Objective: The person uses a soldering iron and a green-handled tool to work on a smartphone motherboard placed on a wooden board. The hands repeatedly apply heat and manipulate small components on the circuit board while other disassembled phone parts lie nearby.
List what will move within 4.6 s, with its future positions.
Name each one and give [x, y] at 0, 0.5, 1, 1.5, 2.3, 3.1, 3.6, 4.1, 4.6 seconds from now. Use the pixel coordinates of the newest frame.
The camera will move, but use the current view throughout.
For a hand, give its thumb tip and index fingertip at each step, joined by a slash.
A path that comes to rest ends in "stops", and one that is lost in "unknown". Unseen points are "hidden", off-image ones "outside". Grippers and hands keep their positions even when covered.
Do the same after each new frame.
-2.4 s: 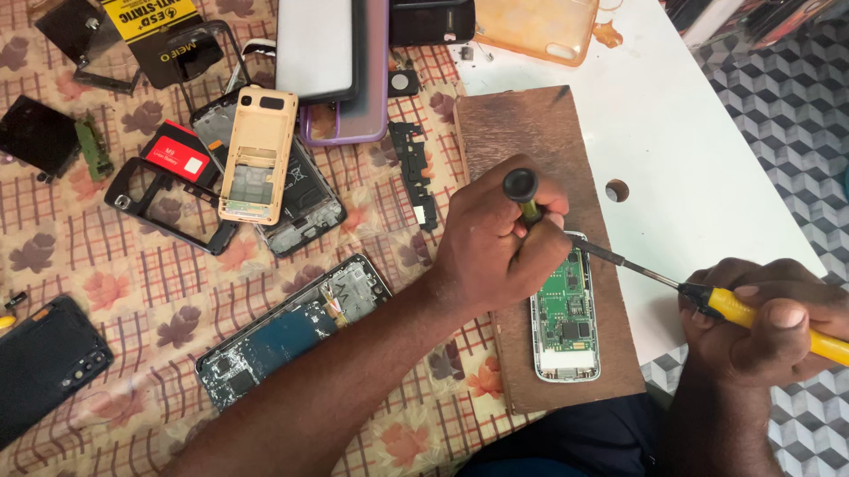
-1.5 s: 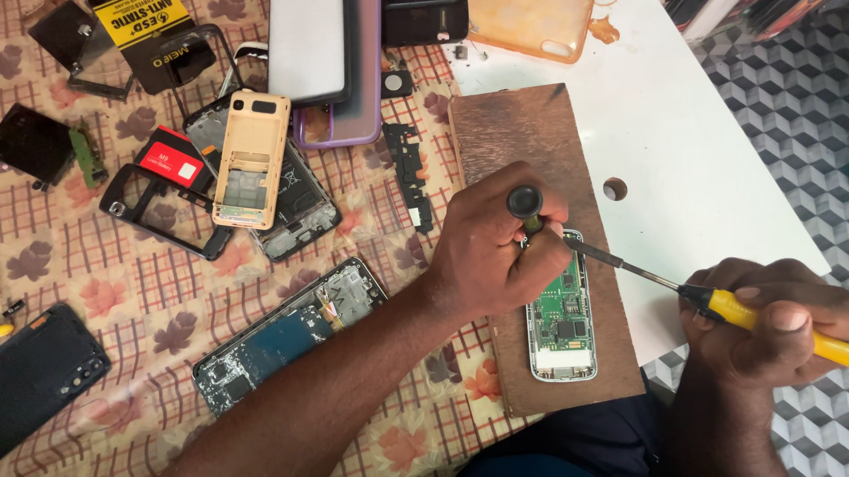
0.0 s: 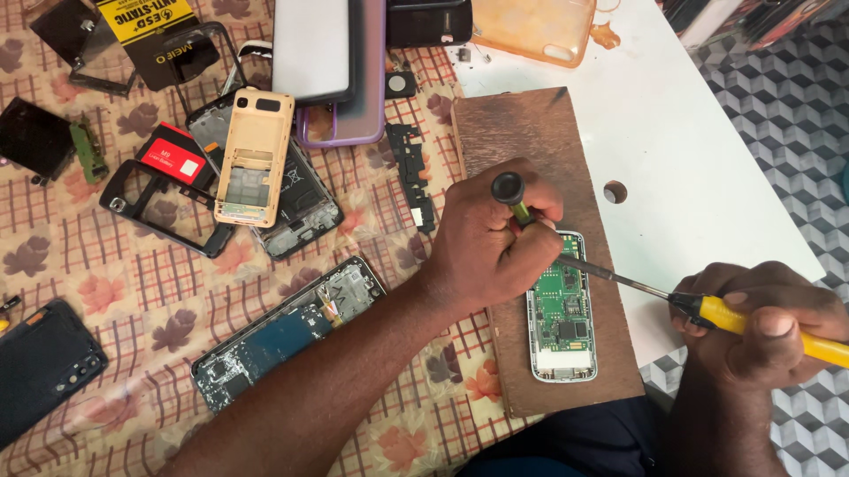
green and black screwdriver: [521, 213] [521, 214] [508, 207] [515, 209] [523, 217] [527, 221] [540, 225] [533, 223] [530, 223]
left hand: [538, 222]/[544, 217] [541, 221]/[544, 219] [528, 216]/[539, 217] [531, 217]/[538, 221] [539, 223]/[544, 230] [539, 231]/[551, 233] [554, 230]/[567, 231] [543, 235]/[565, 219] [539, 238]/[554, 230]
right hand: [783, 313]/[753, 299] [777, 318]/[746, 301] [782, 316]/[743, 307] [784, 320]/[738, 308] [785, 324]/[749, 310] [779, 319]/[741, 311] [779, 320]/[737, 307] [757, 316]/[752, 301] [750, 327]/[751, 307]

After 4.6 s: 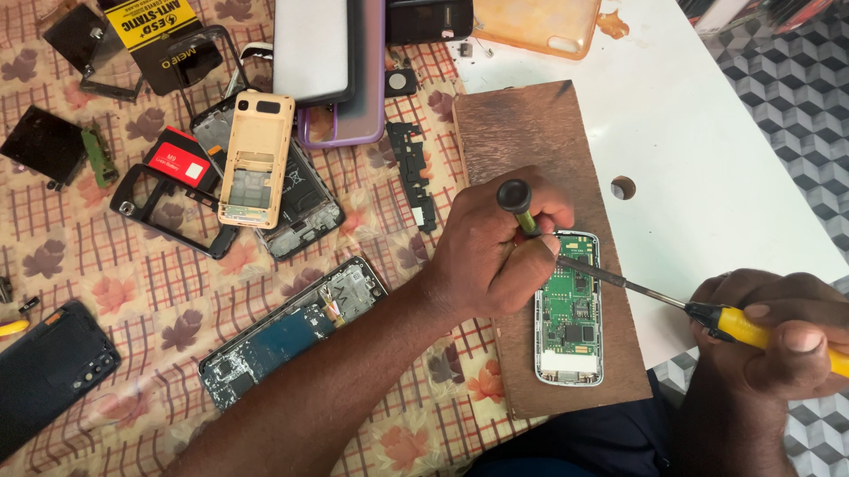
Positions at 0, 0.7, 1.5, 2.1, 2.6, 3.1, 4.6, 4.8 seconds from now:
left hand: [536, 236]/[551, 228] [543, 246]/[541, 241] [537, 249]/[538, 249] [543, 253]/[546, 252] [544, 251]/[547, 249] [544, 253]/[546, 248] [547, 248]/[547, 245] [547, 245]/[547, 242]
right hand: [762, 326]/[764, 305] [809, 351]/[770, 320] [797, 315]/[753, 311] [799, 322]/[755, 313] [801, 328]/[756, 317] [796, 323]/[750, 312] [811, 310]/[769, 299] [812, 303]/[770, 304]

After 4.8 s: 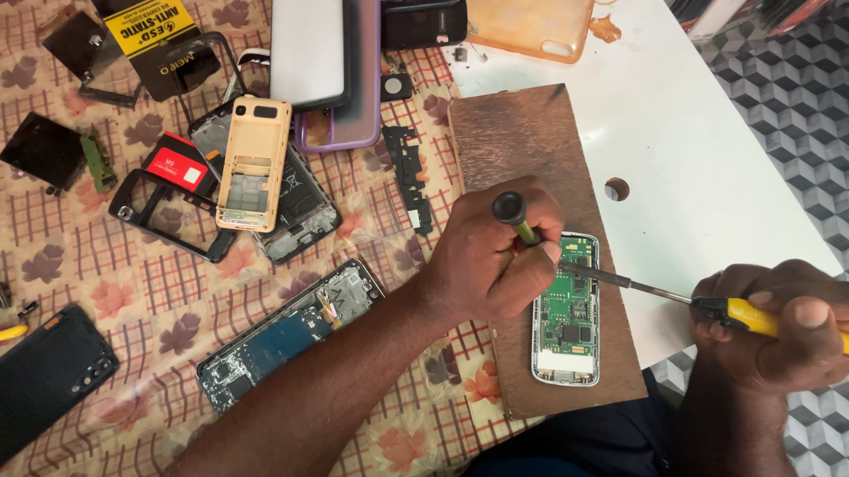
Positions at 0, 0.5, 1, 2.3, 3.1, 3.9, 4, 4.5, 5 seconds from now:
yellow-handled soldering iron: [732, 311] [731, 310] [732, 311] [731, 319] [746, 312] [745, 305] [745, 307] [746, 308] [759, 316]
green and black screwdriver: [525, 233] [527, 229] [527, 230] [536, 239] [526, 230] [554, 242] [556, 245] [557, 313] [546, 312]
left hand: [539, 247]/[538, 244] [538, 246]/[539, 242] [538, 243]/[539, 243] [550, 248]/[546, 248] [551, 244]/[553, 239] [593, 250]/[588, 247] [600, 252]/[591, 252] [595, 308]/[600, 286] [572, 299]/[574, 289]
right hand: [806, 303]/[765, 304] [810, 304]/[767, 300] [780, 309]/[776, 293] [765, 313]/[776, 300] [822, 310]/[778, 315] [824, 299]/[773, 308] [823, 300]/[773, 302] [824, 302]/[777, 300] [842, 313]/[781, 324]

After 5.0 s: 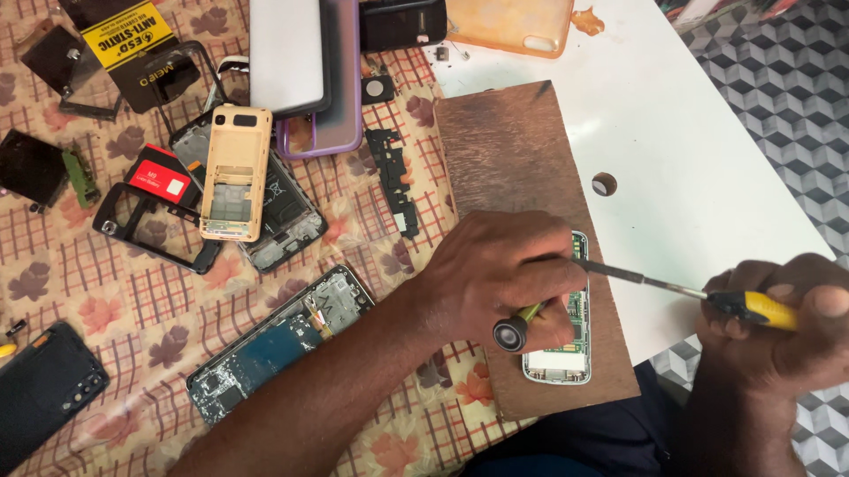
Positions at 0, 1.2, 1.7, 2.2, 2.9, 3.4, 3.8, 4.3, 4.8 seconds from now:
yellow-handled soldering iron: [748, 306] [735, 315] [745, 321] [753, 330] [751, 325] [752, 326] [749, 325] [751, 336] [754, 327]
green and black screwdriver: [531, 311] [527, 302] [530, 306] [529, 306] [515, 294] [529, 301] [523, 294] [529, 287] [528, 271]
left hand: [557, 297]/[558, 287] [578, 296]/[563, 298] [581, 300]/[573, 296] [574, 299]/[556, 302] [572, 291]/[568, 291] [582, 311]/[560, 313] [572, 303]/[568, 300] [555, 298]/[551, 297] [556, 291]/[547, 291]
right hand: [830, 300]/[771, 313] [814, 310]/[780, 306] [827, 314]/[782, 308] [847, 339]/[794, 326] [832, 325]/[784, 312] [839, 330]/[787, 313] [841, 338]/[784, 313] [839, 343]/[783, 327] [841, 327]/[781, 316]

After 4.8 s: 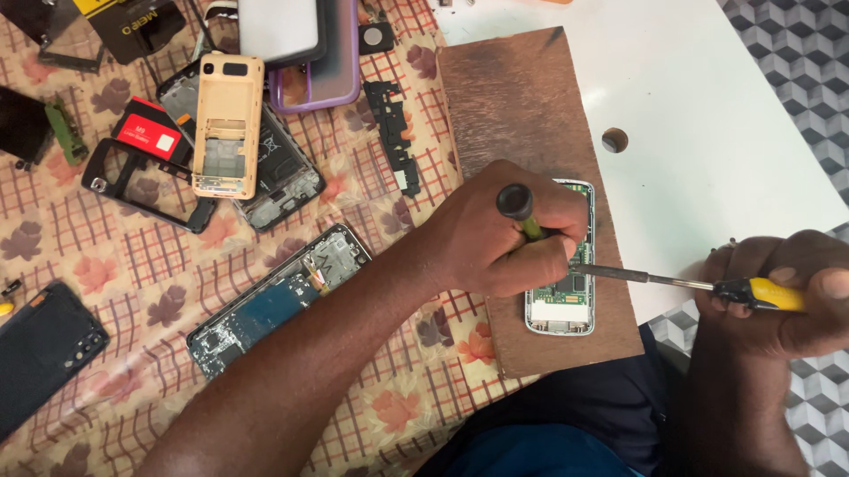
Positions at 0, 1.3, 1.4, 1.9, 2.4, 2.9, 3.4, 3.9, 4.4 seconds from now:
yellow-handled soldering iron: [755, 291] [755, 293] [754, 294] [749, 291] [744, 272] [761, 266] [751, 259] [749, 285] [754, 304]
green and black screwdriver: [532, 229] [543, 181] [521, 161] [527, 179] [405, 275] [429, 364] stops
white phone with green motherboard: [561, 269] [561, 269] [561, 269] [561, 269] [561, 269] [561, 269] [561, 269] [516, 272] [503, 274]
left hand: [561, 249]/[551, 250] [586, 238]/[556, 228] [582, 211]/[547, 208] [580, 235]/[551, 223] [469, 311]/[466, 289] [476, 352]/[460, 327] [467, 349]/[453, 316] [470, 352]/[460, 316] [462, 354]/[456, 322]
right hand: [843, 290]/[784, 280] [794, 306]/[779, 274] [810, 308]/[776, 281] [834, 281]/[771, 281] outside/[781, 257] [845, 247]/[789, 258] [822, 246]/[790, 253] [800, 270]/[798, 265] outside/[786, 284]

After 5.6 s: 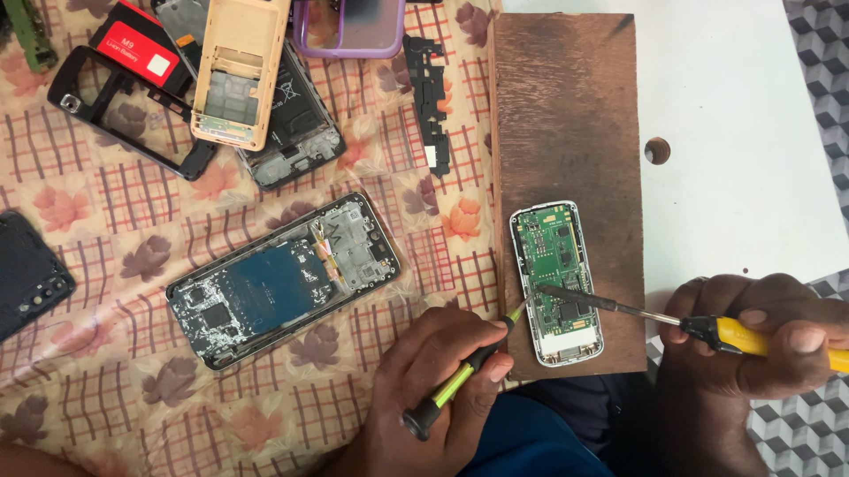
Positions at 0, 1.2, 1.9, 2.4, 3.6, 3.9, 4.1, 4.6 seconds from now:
yellow-handled soldering iron: [722, 331] [716, 331] [718, 334] [720, 332] [712, 331] [715, 321] [706, 317] [716, 335]
right hand: [811, 342]/[753, 323] [800, 336]/[747, 323] [801, 329]/[750, 326] [801, 329]/[752, 322] [790, 337]/[742, 329] [800, 330]/[767, 310] [780, 302]/[740, 310] [794, 336]/[760, 322]

